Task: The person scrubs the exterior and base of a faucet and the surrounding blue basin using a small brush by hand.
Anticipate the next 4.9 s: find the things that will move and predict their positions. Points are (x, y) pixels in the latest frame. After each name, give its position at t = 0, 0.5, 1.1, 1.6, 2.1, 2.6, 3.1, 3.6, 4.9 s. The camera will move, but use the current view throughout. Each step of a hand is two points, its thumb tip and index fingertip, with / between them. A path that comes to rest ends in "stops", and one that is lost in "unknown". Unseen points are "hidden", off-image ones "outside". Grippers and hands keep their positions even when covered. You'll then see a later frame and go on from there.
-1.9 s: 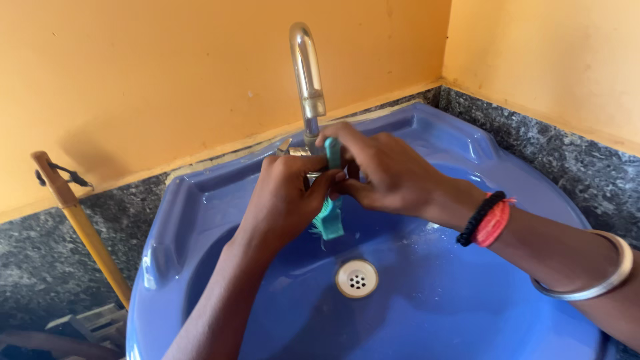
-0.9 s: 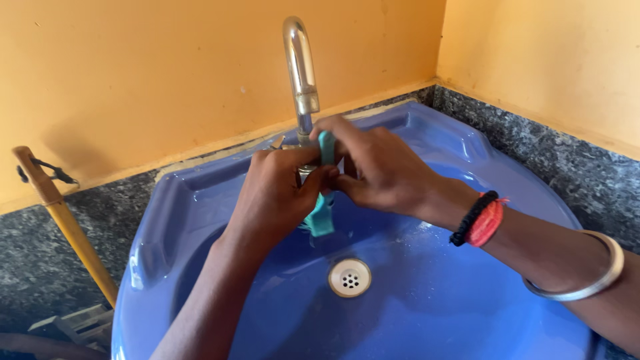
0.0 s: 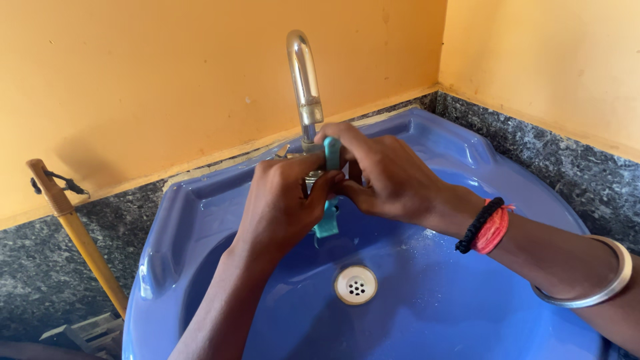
left hand: (334, 178)/(328, 171) (336, 187)/(338, 179) (327, 175)/(332, 167) (332, 176)/(334, 173) (333, 181)/(337, 175) (333, 181)/(332, 180) (325, 174)/(331, 162) (326, 174)/(330, 166) (328, 184)/(331, 178)
right hand: (333, 188)/(321, 137) (331, 198)/(317, 151) (329, 186)/(323, 140) (330, 192)/(321, 139) (330, 195)/(318, 149) (334, 195)/(321, 146) (329, 185)/(324, 136) (332, 180)/(319, 139) (328, 188)/(316, 154)

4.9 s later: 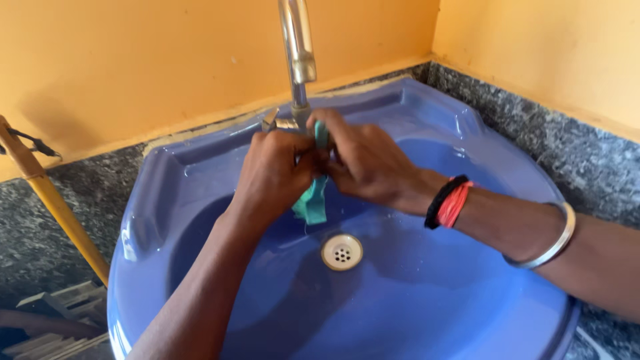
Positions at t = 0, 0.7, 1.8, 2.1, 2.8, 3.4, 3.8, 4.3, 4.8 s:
teal scrub brush: (320, 178) (319, 168) (313, 168) (315, 167) (317, 182) (336, 200) (338, 209) (324, 214) (309, 204)
left hand: (322, 154)/(325, 148) (316, 146)/(322, 137) (306, 147)/(310, 144) (311, 141)/(309, 145) (317, 157)/(321, 151) (265, 114)/(257, 115) (283, 143)/(274, 113) (286, 137)/(279, 109) (289, 141)/(277, 112)
right hand: (322, 159)/(310, 121) (327, 154)/(320, 107) (321, 157)/(311, 110) (326, 153)/(319, 103) (318, 170)/(305, 126) (345, 185)/(349, 146) (357, 193)/(352, 177) (338, 198)/(342, 194) (338, 190)/(346, 183)

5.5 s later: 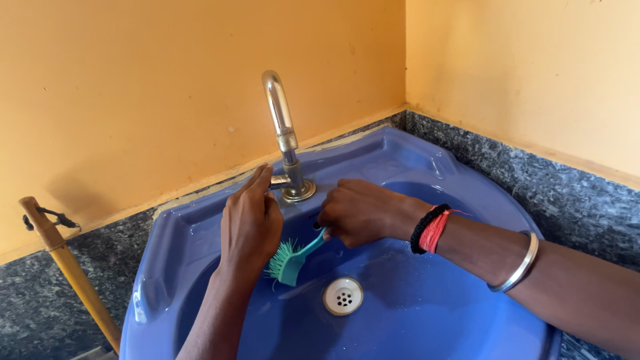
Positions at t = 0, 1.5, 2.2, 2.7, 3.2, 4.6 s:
teal scrub brush: (308, 249) (318, 249) (332, 223) (335, 184) (374, 151) (348, 173)
left hand: (265, 196)/(268, 166) (258, 195)/(268, 168) (263, 196)/(266, 161) (279, 181)/(269, 169) (281, 186)/(265, 165) (272, 183)/(259, 166)
right hand: (332, 237)/(338, 230) (338, 235)/(339, 229) (348, 213)/(352, 203) (361, 176)/(364, 178) (388, 153)/(402, 162) (375, 171)/(384, 185)

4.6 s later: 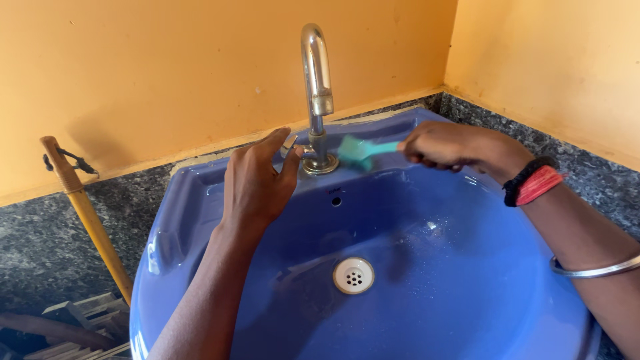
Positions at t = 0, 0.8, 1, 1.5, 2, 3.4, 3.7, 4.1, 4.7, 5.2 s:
teal scrub brush: (379, 149) (418, 129) (389, 147) (425, 126) (395, 144) (378, 144) (386, 152) (369, 174) (346, 187) (337, 196)
left hand: (301, 148)/(287, 128) (292, 147)/(283, 131) (289, 145)/(280, 129) (290, 148)/(279, 131) (294, 147)/(281, 129) (294, 149)/(283, 134) (287, 138)/(277, 130) (261, 121)/(263, 125) (273, 126)/(275, 132) (276, 125)/(273, 126)
right hand: (409, 149)/(418, 166) (434, 134)/(456, 148) (408, 151)/(423, 167) (443, 128)/(455, 144) (425, 145)/(439, 160) (401, 143)/(425, 162) (401, 156)/(422, 172) (386, 184)/(418, 193) (366, 194)/(398, 203) (362, 204)/(396, 209)

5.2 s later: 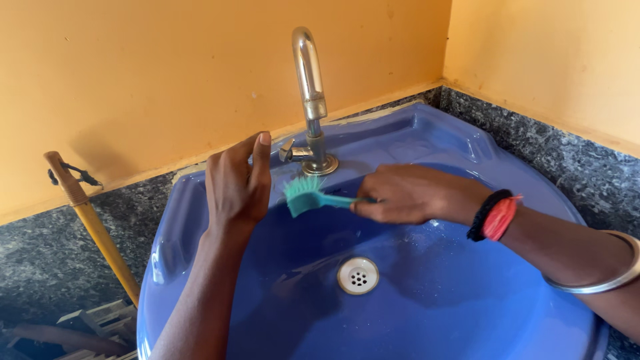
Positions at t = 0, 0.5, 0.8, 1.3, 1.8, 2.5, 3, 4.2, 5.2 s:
teal scrub brush: (331, 200) (339, 187) (340, 179) (349, 176) (344, 180) (331, 200) (332, 181) (342, 218) (350, 161)
right hand: (356, 208)/(391, 211) (360, 195)/(393, 202) (362, 189)/(384, 196) (368, 184)/(382, 187) (363, 189)/(383, 193) (358, 209)/(378, 209) (356, 192)/(369, 196) (360, 214)/(396, 211) (372, 163)/(386, 171)

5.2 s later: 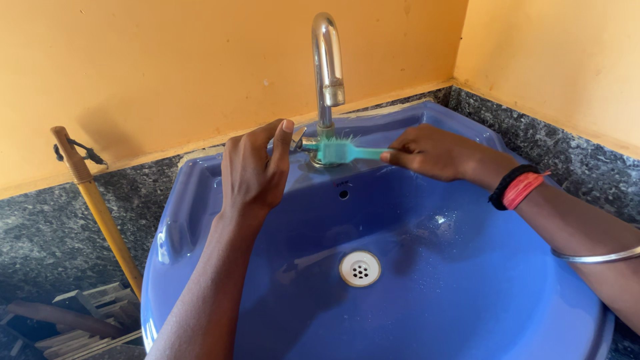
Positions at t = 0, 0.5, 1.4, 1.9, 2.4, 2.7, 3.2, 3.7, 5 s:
teal scrub brush: (362, 153) (344, 183) (339, 204) (343, 208) (343, 208) (341, 182) (349, 157) (356, 163) (367, 190)
left hand: (288, 119)/(288, 125) (289, 122)/(289, 127) (291, 121)/(289, 126) (292, 122)/(293, 126) (293, 122)/(293, 126) (291, 122)/(292, 127) (297, 127)/(295, 129) (299, 129)/(296, 132) (306, 144)/(301, 127)
right hand: (384, 155)/(397, 165) (363, 195)/(395, 204) (366, 216)/(379, 213) (363, 211)/(379, 211) (360, 200)/(367, 197) (358, 175)/(362, 171) (371, 149)/(374, 150) (372, 171)/(376, 167) (385, 193)/(393, 186)

